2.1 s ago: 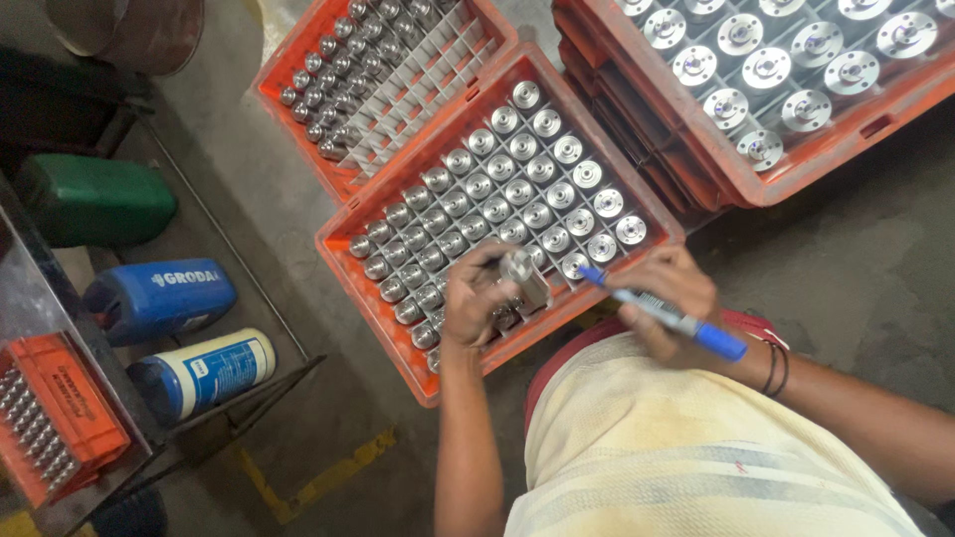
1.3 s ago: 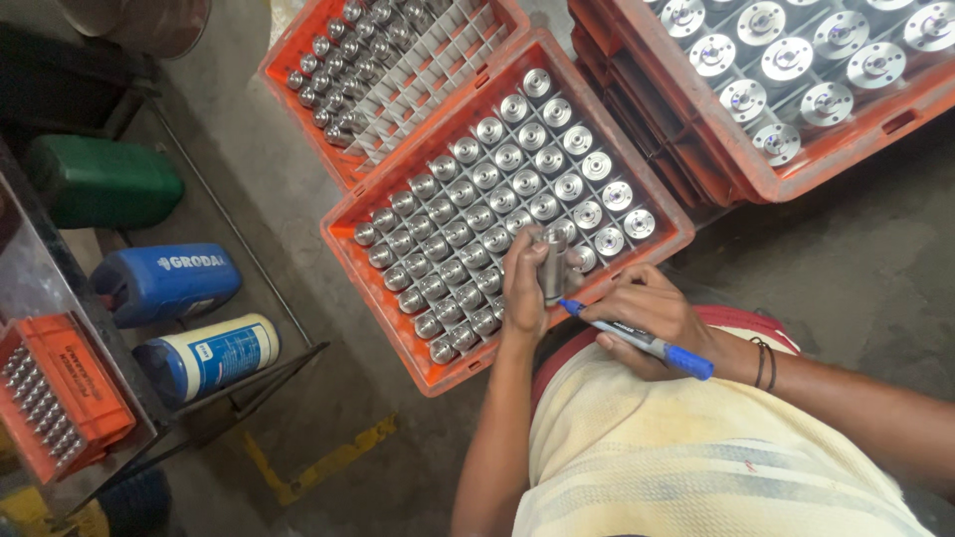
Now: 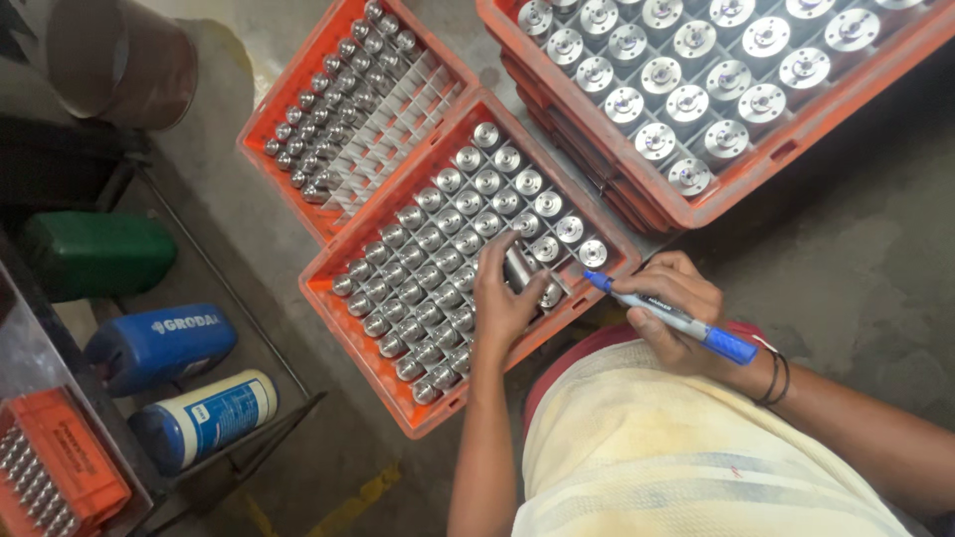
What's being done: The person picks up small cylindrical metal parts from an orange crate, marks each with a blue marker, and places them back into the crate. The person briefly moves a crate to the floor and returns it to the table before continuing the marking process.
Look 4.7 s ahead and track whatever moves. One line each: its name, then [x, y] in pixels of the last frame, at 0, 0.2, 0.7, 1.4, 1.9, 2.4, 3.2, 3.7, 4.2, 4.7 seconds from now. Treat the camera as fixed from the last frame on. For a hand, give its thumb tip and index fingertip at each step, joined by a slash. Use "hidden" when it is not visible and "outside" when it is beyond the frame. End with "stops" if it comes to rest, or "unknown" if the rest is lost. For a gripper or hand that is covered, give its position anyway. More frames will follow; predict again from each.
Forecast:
blue marker: [671, 316] [677, 311] [638, 320] [660, 322] [680, 302] [637, 348] [668, 318] [680, 304] [628, 343] [648, 327]
cylindrical metal part: [549, 294] [549, 294] [552, 279] [556, 267] [571, 274] [571, 274] [571, 274] [571, 274] hidden hidden
cylindrical metal part: [569, 228] [569, 228] [569, 228] [569, 228] [569, 228] [569, 228] [569, 228] [560, 229] [565, 253] [561, 247]
left hand: [553, 274]/[521, 232] [536, 284]/[498, 248] [519, 251]/[558, 240] [565, 264]/[565, 257] [556, 266]/[536, 268] [516, 248]/[546, 231] [556, 258]/[533, 245] [575, 234]/[544, 220] [543, 228]/[573, 228] [565, 231]/[562, 224]
right hand: [631, 310]/[622, 285] [638, 303]/[629, 281] [599, 321]/[588, 300] [623, 318]/[614, 294] [636, 294]/[627, 272] [601, 338]/[592, 319] [626, 311]/[617, 291] [641, 297]/[632, 275] [596, 329]/[586, 312] [611, 320]/[603, 301]

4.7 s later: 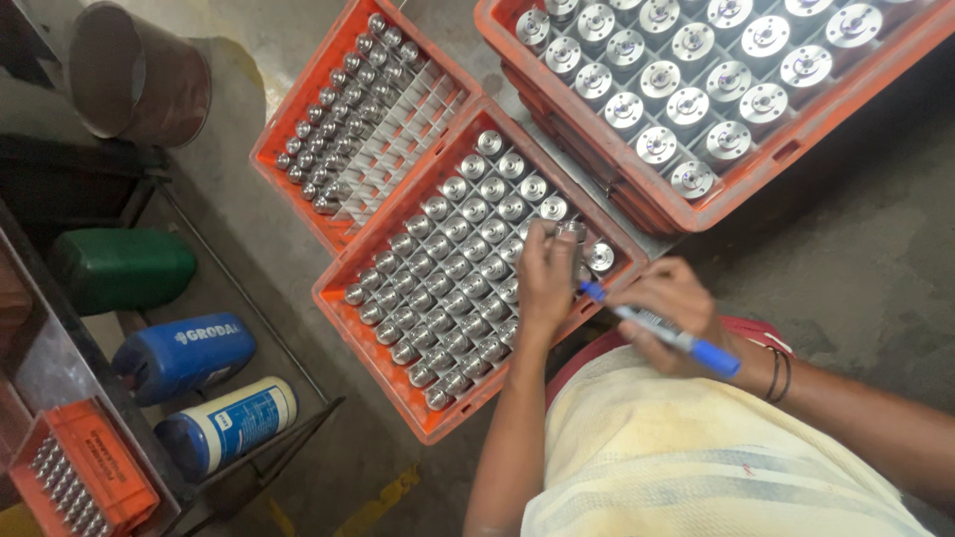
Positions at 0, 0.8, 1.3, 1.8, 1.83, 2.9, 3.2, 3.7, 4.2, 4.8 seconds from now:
blue marker: [660, 328] [672, 335] [655, 338] [747, 287] [747, 286] hidden hidden hidden [282, 335] [27, 397]
orange crate of metal parts: [477, 268] [477, 268] [477, 268] [477, 268] [477, 268] [556, 273] [516, 285] [429, 322] [232, 422] [77, 481]
cylindrical metal part: [569, 251] [581, 231] [581, 231] [581, 231] [581, 231] hidden hidden hidden hidden hidden
cylindrical metal part: [600, 257] [566, 254] [570, 262] [616, 256] [615, 255] hidden hidden hidden hidden hidden
left hand: [573, 234]/[570, 227] [553, 234]/[561, 225] [574, 237]/[570, 228] [620, 274]/[609, 247] [615, 274]/[604, 247] [511, 343]/[508, 328] [444, 338]/[444, 332] [377, 353]/[390, 341] [211, 482]/[216, 476] [146, 524]/[180, 495]
right hand: [621, 322]/[613, 304] [631, 326]/[624, 303] [616, 333]/[608, 314] [700, 279]/[692, 257] [698, 277]/[690, 257] [599, 218]/[594, 177] [541, 236]/[536, 199] [447, 264]/[447, 232] [264, 351]/[261, 323] [27, 418]/outside

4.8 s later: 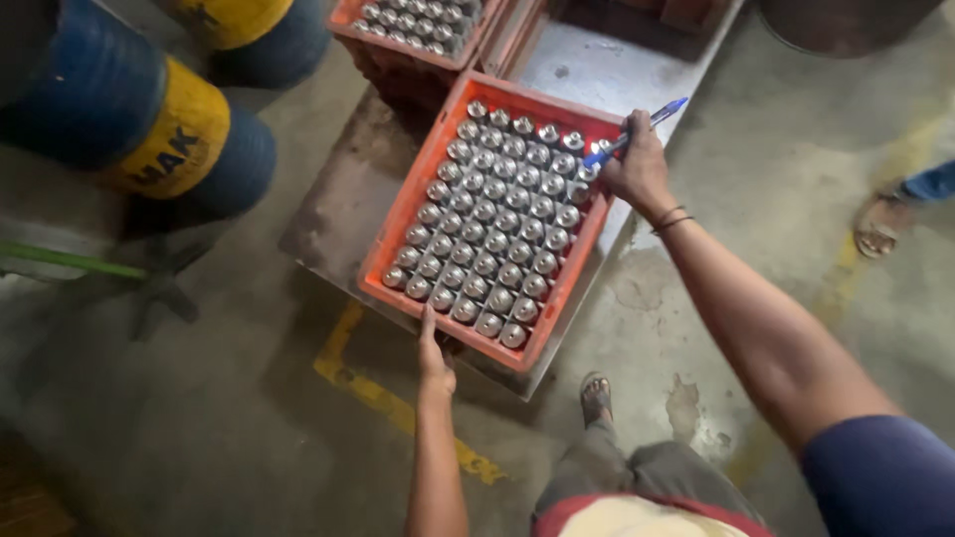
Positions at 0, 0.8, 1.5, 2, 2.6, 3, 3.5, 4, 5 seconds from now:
blue marker: [634, 133] [571, 360] [619, 302] [652, 139] outside outside outside outside outside
orange crate of metal parts: [497, 221] [503, 235] [568, 165] [596, 36] [601, 34] [601, 34] hidden hidden hidden
orange crate of metal parts: hidden hidden [510, 251] [542, 159] [546, 146] [546, 146] hidden hidden hidden
left hand: [426, 292]/[446, 290] [429, 306]/[396, 297] [509, 233]/[496, 241] [543, 80]/[533, 86] [448, 415]/[444, 416] [531, 458]/[530, 459] outside outside outside
right hand: [588, 132]/[612, 96] [539, 330]/[581, 305] [624, 276]/[631, 271] [649, 123]/[664, 92] outside outside outside outside outside

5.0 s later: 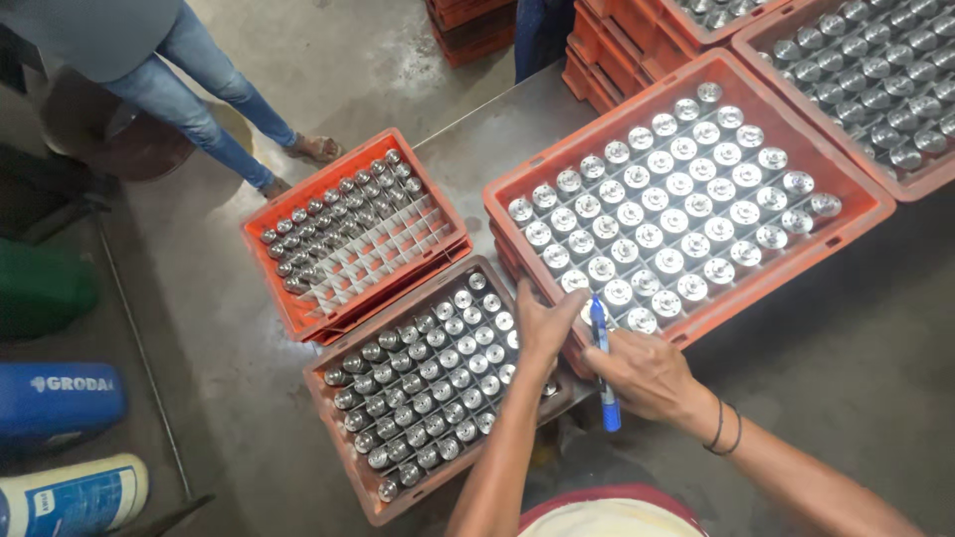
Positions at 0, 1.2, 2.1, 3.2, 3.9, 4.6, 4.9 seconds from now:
blue marker: [604, 362] [687, 447] [589, 371] [577, 397] hidden hidden [655, 391]
orange crate of metal parts: [679, 209] [492, 462] [468, 339] [454, 366] [445, 360] [452, 346] [452, 346]
left hand: [588, 284]/[546, 265] [391, 479]/[385, 461] [381, 381]/[363, 365] [364, 408]/[352, 394] [329, 414]/[309, 409] [357, 497]/[352, 484] [402, 465]/[379, 452]
right hand: [607, 372]/[602, 362] [635, 440]/[656, 427] [566, 369]/[578, 362] [554, 399]/[568, 393] [789, 383]/[788, 359] unknown

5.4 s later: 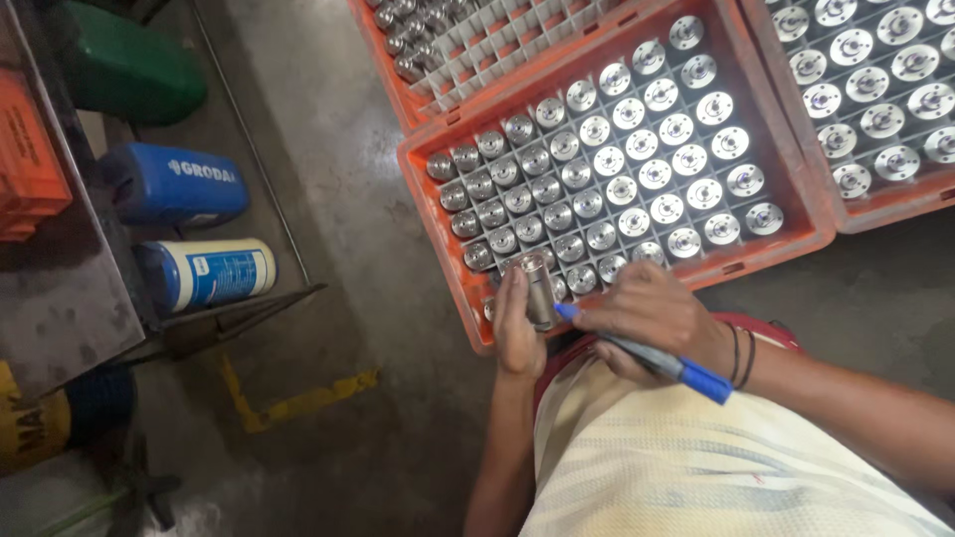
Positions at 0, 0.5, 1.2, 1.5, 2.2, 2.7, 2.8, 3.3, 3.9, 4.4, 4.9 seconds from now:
blue marker: [645, 354] [646, 344] [661, 319] [673, 310] [662, 336] [634, 336] [633, 352] [669, 310] [652, 333] [628, 350] [667, 309]
cylindrical metal part: [537, 291] [532, 292] [492, 303] hidden hidden hidden hidden hidden hidden hidden hidden
cylindrical metal part: hidden hidden hidden hidden [512, 284] [532, 284] [535, 287] [494, 284] hidden hidden hidden
cylindrical metal part: hidden hidden hidden hidden hidden hidden hidden hidden [498, 272] [530, 278] [513, 276]
left hand: [512, 275]/[536, 257] [531, 280]/[526, 262] [504, 307]/[491, 273] [512, 291]/[480, 266] [481, 264]/[514, 249] [518, 261]/[522, 244] [531, 265]/[519, 248] [511, 284]/[491, 264] [483, 269]/[505, 242] [529, 254]/[525, 238] [530, 280]/[511, 254]
right hand: [604, 335]/[585, 315] [594, 347]/[577, 327] [617, 304]/[608, 283] [626, 298]/[621, 274] [613, 325]/[602, 304] [587, 335]/[574, 316] [588, 336]/[575, 316] [623, 302]/[613, 279] [613, 322]/[607, 303] [599, 337]/[591, 318] [632, 304]/[624, 279]

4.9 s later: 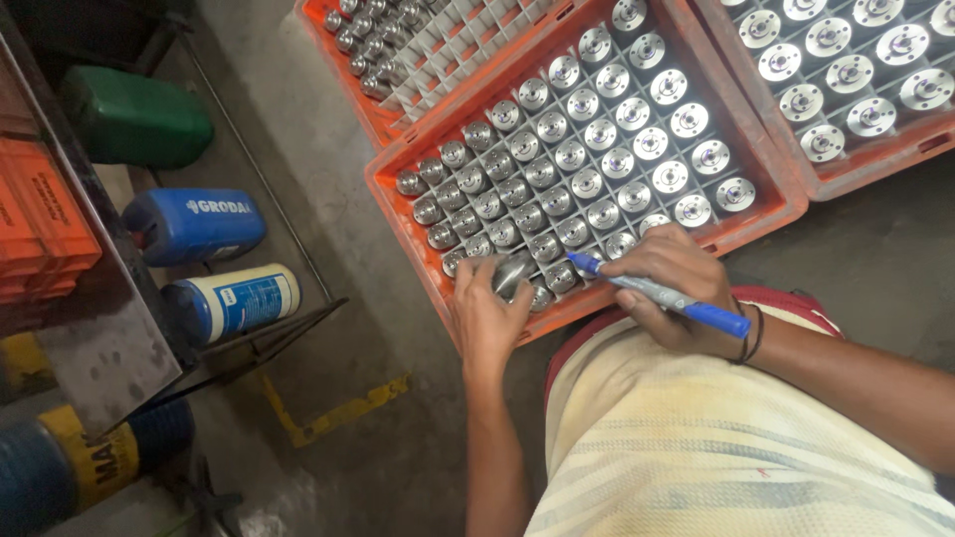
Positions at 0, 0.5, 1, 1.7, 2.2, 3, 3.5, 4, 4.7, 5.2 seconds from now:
blue marker: [658, 294] [666, 298] [651, 307] [685, 282] [689, 273] [655, 322] [720, 272] [724, 267] [724, 249] [662, 307]
cylindrical metal part: hidden [507, 249] [551, 254] [528, 256] hidden hidden hidden hidden hidden hidden
left hand: [525, 278]/[504, 254] [502, 249]/[506, 223] [531, 232]/[545, 217] [540, 258]/[517, 232] [570, 236]/[538, 226] [556, 215]/[561, 204] [571, 244]/[549, 213] [566, 226]/[548, 208] [593, 219]/[560, 210] [535, 191]/[554, 187]
right hand: [623, 293]/[610, 269] [621, 300]/[612, 278] [607, 316]/[599, 297] [648, 279]/[640, 253] [652, 271]/[645, 248] [627, 312]/[619, 291] [674, 265]/[669, 241] [683, 256]/[679, 231] [684, 242]/[677, 222] [633, 298]/[626, 278]

